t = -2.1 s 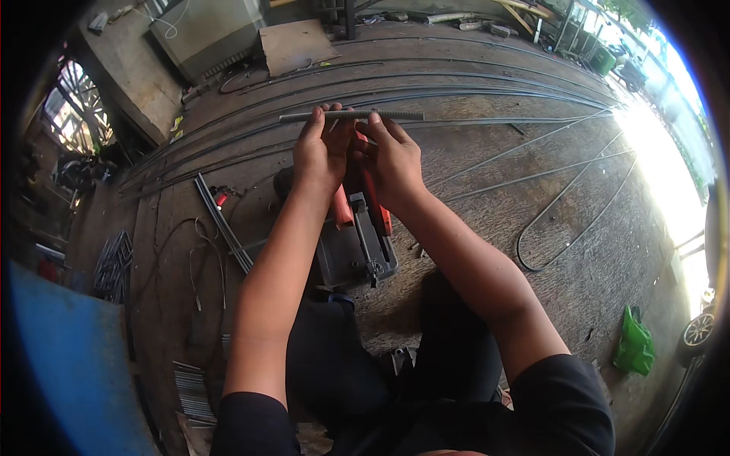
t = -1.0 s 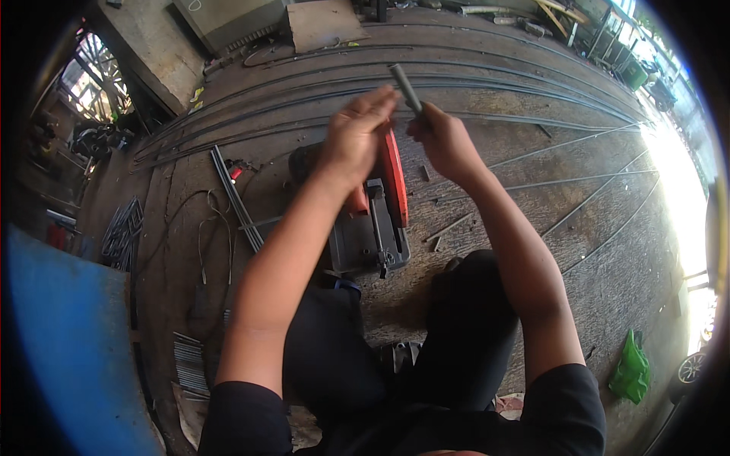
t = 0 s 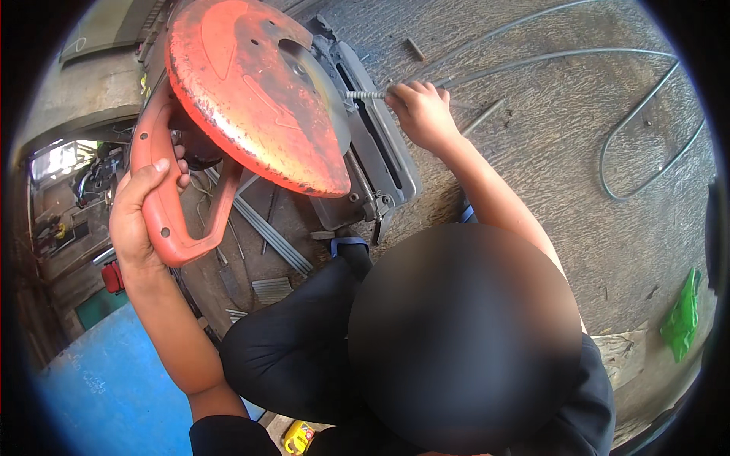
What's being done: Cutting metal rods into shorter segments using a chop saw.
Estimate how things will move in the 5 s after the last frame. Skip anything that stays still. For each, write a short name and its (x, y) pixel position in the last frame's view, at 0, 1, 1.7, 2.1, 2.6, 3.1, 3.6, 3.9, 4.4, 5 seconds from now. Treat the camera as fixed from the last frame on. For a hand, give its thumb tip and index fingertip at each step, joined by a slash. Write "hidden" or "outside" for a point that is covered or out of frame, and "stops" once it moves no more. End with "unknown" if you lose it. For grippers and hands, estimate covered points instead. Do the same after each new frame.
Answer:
short ribbed steel rod: (399, 96) (389, 90) (398, 119) (392, 124) (397, 126) (397, 95) (390, 90) (391, 92) (396, 98) (396, 121)
right hand: (390, 102)/(394, 100) (373, 98)/(372, 92) (382, 114)/(391, 126) (369, 123)/(379, 128) (375, 127)/(380, 125) (383, 102)/(381, 95) (383, 97)/(370, 92) (383, 101)/(371, 95) (379, 110)/(377, 103) (377, 118)/(388, 124)

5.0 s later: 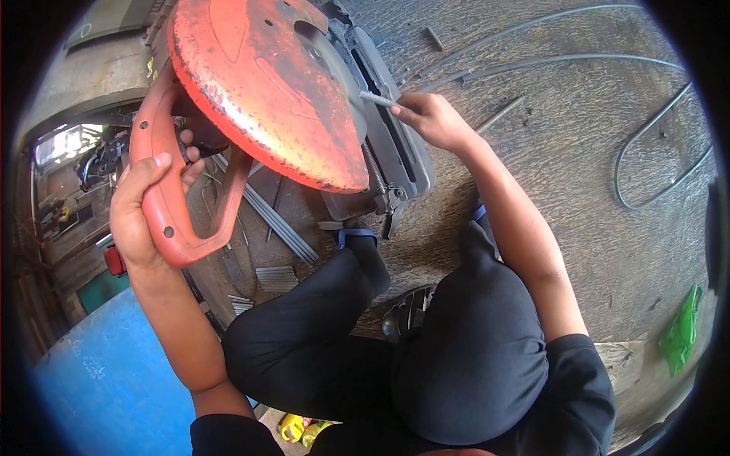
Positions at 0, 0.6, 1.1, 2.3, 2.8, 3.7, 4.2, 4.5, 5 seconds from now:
short ribbed steel rod: (413, 112) (409, 114) (412, 111) (415, 105) (414, 118) (416, 110) (413, 85) stops
right hand: (393, 108)/(404, 114) (386, 115)/(398, 119) (391, 114)/(397, 108) (404, 110)/(396, 101) (392, 116)/(402, 116) (391, 113)/(396, 106) (404, 89)/(388, 84) (402, 90)/(386, 86) (395, 97)/(389, 88)

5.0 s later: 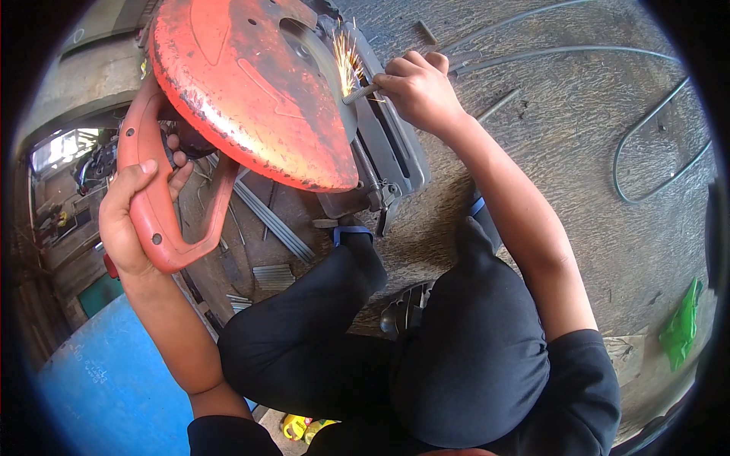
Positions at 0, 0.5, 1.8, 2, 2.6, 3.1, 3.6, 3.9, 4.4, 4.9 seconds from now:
short ribbed steel rod: (404, 80) (411, 98) (405, 81) (406, 79) (403, 84) (411, 114) (408, 114) (404, 120) (405, 119) (409, 112)
right hand: (386, 92)/(380, 83) (387, 94)/(395, 98) (378, 92)/(386, 84) (376, 93)/(384, 86) (378, 99)/(386, 89) (385, 101)/(391, 125) (382, 99)/(393, 124) (379, 108)/(388, 121) (378, 117)/(388, 116) (388, 104)/(394, 111)

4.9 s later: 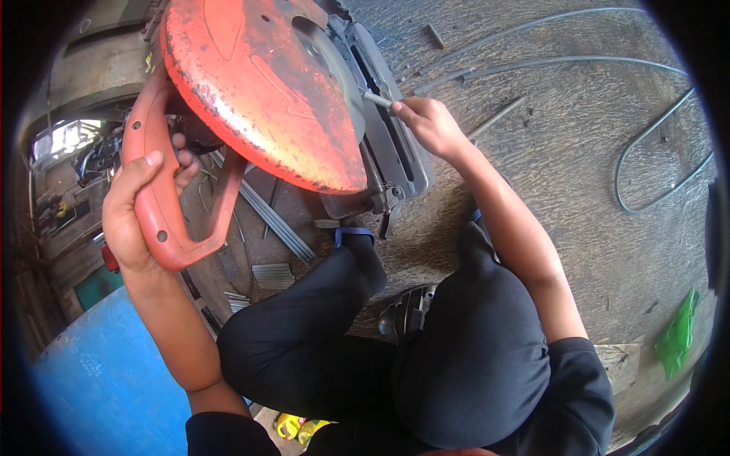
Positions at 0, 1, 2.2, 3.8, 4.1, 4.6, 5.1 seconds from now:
short ribbed steel rod: (415, 115) (418, 119) (423, 93) (413, 85) (420, 101) (416, 108) (412, 83)
right hand: (395, 107)/(400, 114) (393, 115)/(397, 113) (407, 102)/(390, 96) (390, 99)/(384, 94) (402, 100)/(400, 98) (394, 108)/(397, 110) (399, 93)/(387, 87)

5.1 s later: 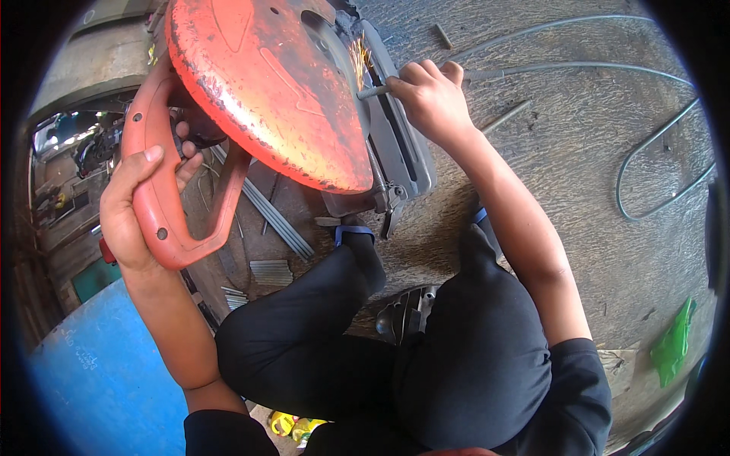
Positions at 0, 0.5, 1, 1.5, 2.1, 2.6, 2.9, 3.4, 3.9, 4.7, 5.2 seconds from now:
short ribbed steel rod: (420, 83) (419, 84) (432, 112) (427, 118) (432, 118) (419, 79) (418, 80) (417, 83) (422, 106) (416, 118) (421, 115)
left hand: (150, 149)/(168, 113) (150, 150)/(167, 115) (149, 149)/(166, 114) (150, 149)/(168, 114) (152, 144)/(170, 120) (139, 138)/(165, 107) (139, 135)/(165, 108) (139, 134)/(165, 109) (139, 137)/(166, 110) stops
right hand: (406, 93)/(394, 86) (400, 91)/(392, 85) (413, 107)/(418, 111) (409, 112)/(410, 122) (412, 113)/(405, 117) (397, 93)/(396, 88) (398, 89)/(395, 88) (401, 95)/(394, 90) (398, 105)/(404, 100) (399, 116)/(397, 113) (402, 114)/(395, 103)

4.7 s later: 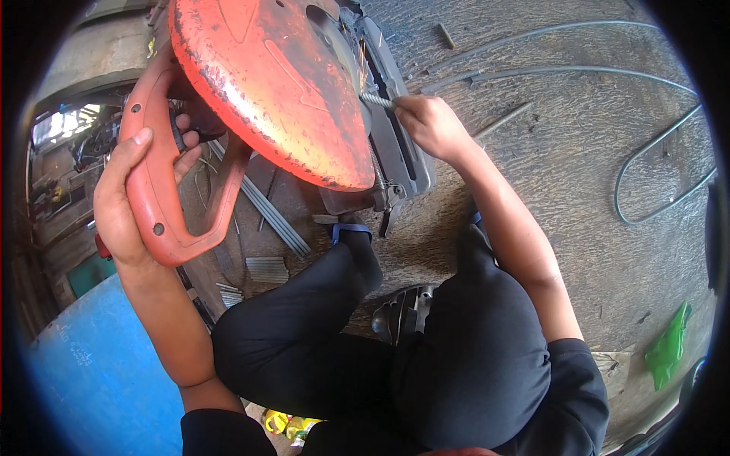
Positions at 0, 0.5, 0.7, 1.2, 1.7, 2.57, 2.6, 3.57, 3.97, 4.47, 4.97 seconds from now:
short ribbed steel rod: (417, 116) (423, 114) (423, 108) (425, 82) (421, 82) (477, 102) (479, 107) (443, 137) (433, 124) (414, 133) (417, 130)
right hand: (400, 114)/(399, 111) (404, 112)/(397, 101) (409, 110)/(396, 98) (417, 92)/(396, 82) (411, 92)/(393, 82) (483, 90)/(489, 79) (486, 92)/(491, 80) (434, 137)/(431, 135) (427, 127)/(423, 127) (394, 122)/(389, 132) (392, 125)/(401, 129)

